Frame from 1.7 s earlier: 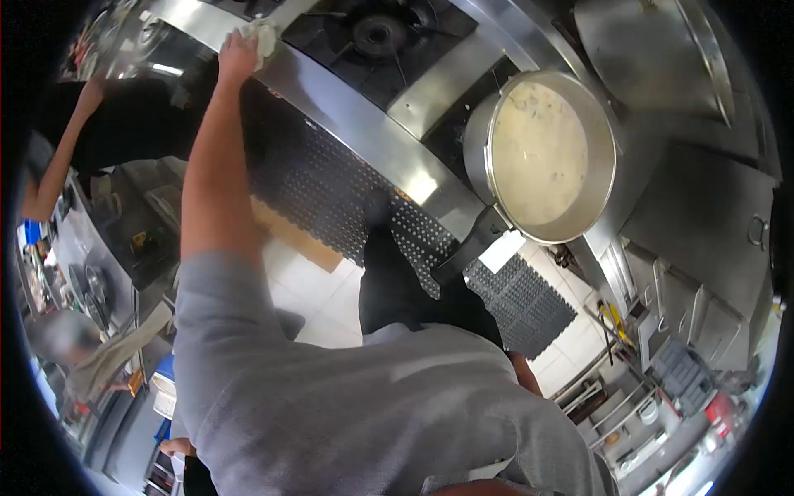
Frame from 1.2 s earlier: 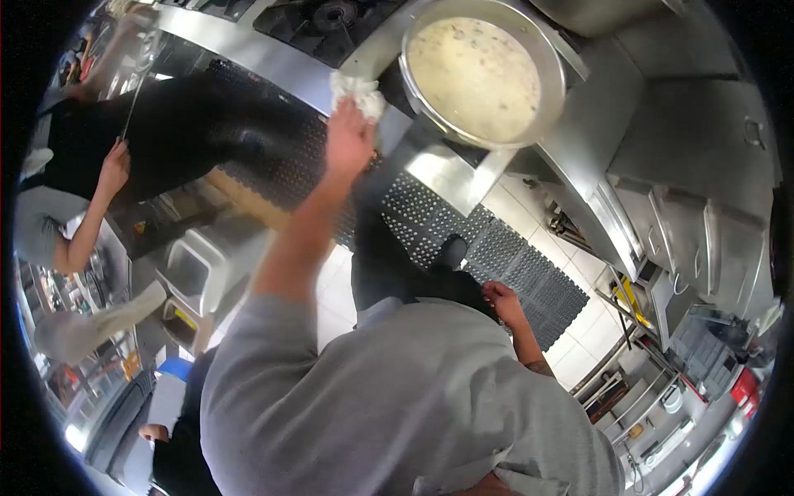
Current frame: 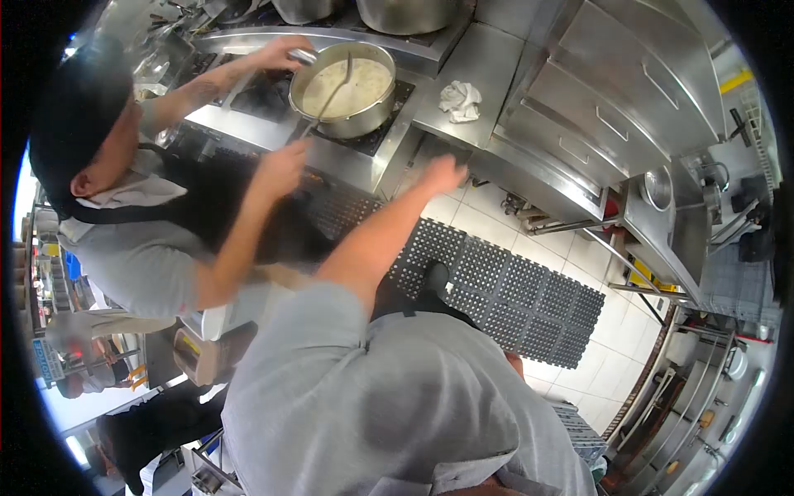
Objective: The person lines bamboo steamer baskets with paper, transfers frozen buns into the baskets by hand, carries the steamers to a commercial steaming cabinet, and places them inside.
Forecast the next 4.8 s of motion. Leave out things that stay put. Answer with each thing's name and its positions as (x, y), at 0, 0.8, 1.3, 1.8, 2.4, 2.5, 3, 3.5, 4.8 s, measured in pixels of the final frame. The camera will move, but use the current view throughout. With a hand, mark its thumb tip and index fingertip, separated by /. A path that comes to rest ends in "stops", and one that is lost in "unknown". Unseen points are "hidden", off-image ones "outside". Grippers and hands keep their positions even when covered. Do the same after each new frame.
left hand: (466, 167)/(452, 164) (368, 310)/(368, 311) (328, 381)/(325, 379) (422, 338)/(416, 342) (422, 377)/(418, 375) (427, 377)/(423, 374) (434, 368)/(430, 366) (443, 364)/(442, 359) (437, 356)/(438, 356)
right hand: (498, 349)/(494, 346) (494, 292)/(490, 291) (502, 303)/(501, 301) (531, 271)/(528, 272) (541, 256)/(537, 257) (538, 253)/(533, 253) (534, 255)/(531, 258) (539, 257)/(536, 260) (533, 261)/(539, 266)

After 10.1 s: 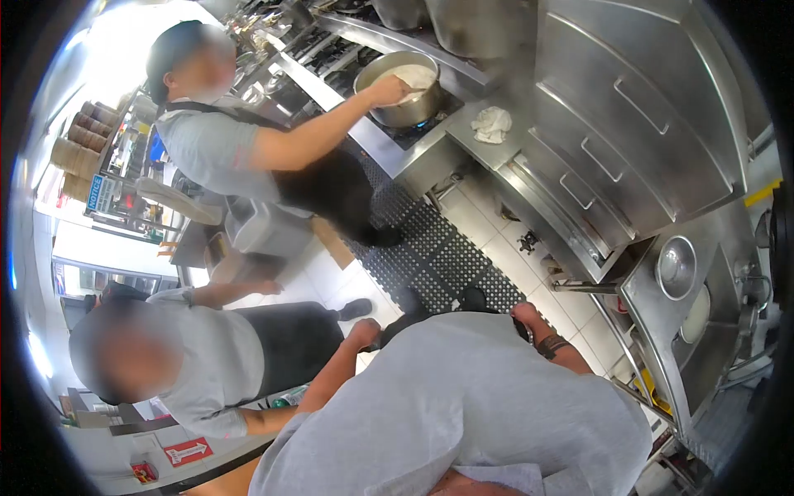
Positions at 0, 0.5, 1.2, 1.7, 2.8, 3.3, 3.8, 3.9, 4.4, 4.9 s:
left hand: (377, 328)/(376, 327) (422, 349)/(422, 351) (488, 466)/(487, 468) (472, 397)/(472, 397) (424, 359)/(421, 362) (355, 331)/(355, 332) (373, 298)/(374, 300) (367, 286)/(367, 292) (364, 266)/(365, 268) (362, 265)/(364, 269)
right hand: (512, 315)/(515, 313) (533, 316)/(533, 322) (566, 361)/(569, 361) (589, 367)/(592, 362) (534, 295)/(535, 299) (482, 278)/(482, 279) (492, 267)/(498, 268) (483, 255)/(489, 254) (471, 208)/(474, 213) (465, 207)/(468, 211)

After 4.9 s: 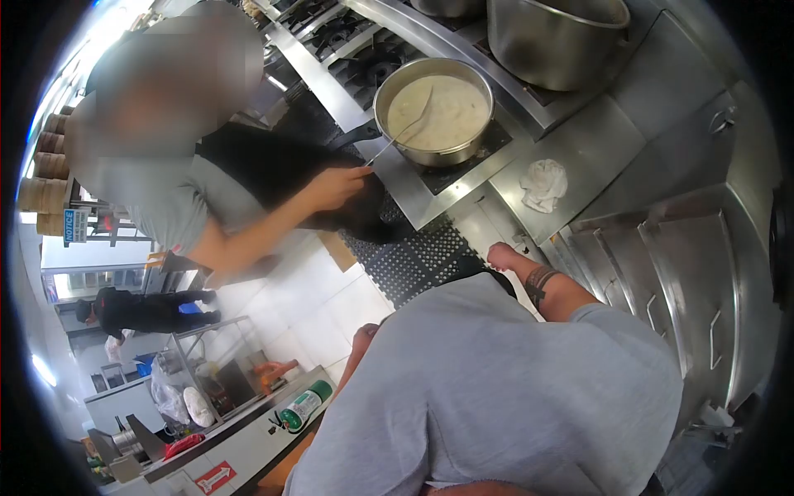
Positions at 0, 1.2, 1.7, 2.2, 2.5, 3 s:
left hand: (379, 326)/(381, 328) (359, 197)/(375, 189) (362, 312)/(360, 310) (390, 361)/(389, 359) (409, 351)/(409, 353) (404, 363)/(406, 362)
right hand: (492, 259)/(494, 263) (449, 413)/(446, 413) (485, 368)/(488, 367) (525, 337)/(524, 343) (528, 324)/(530, 327) (520, 321)/(521, 327)

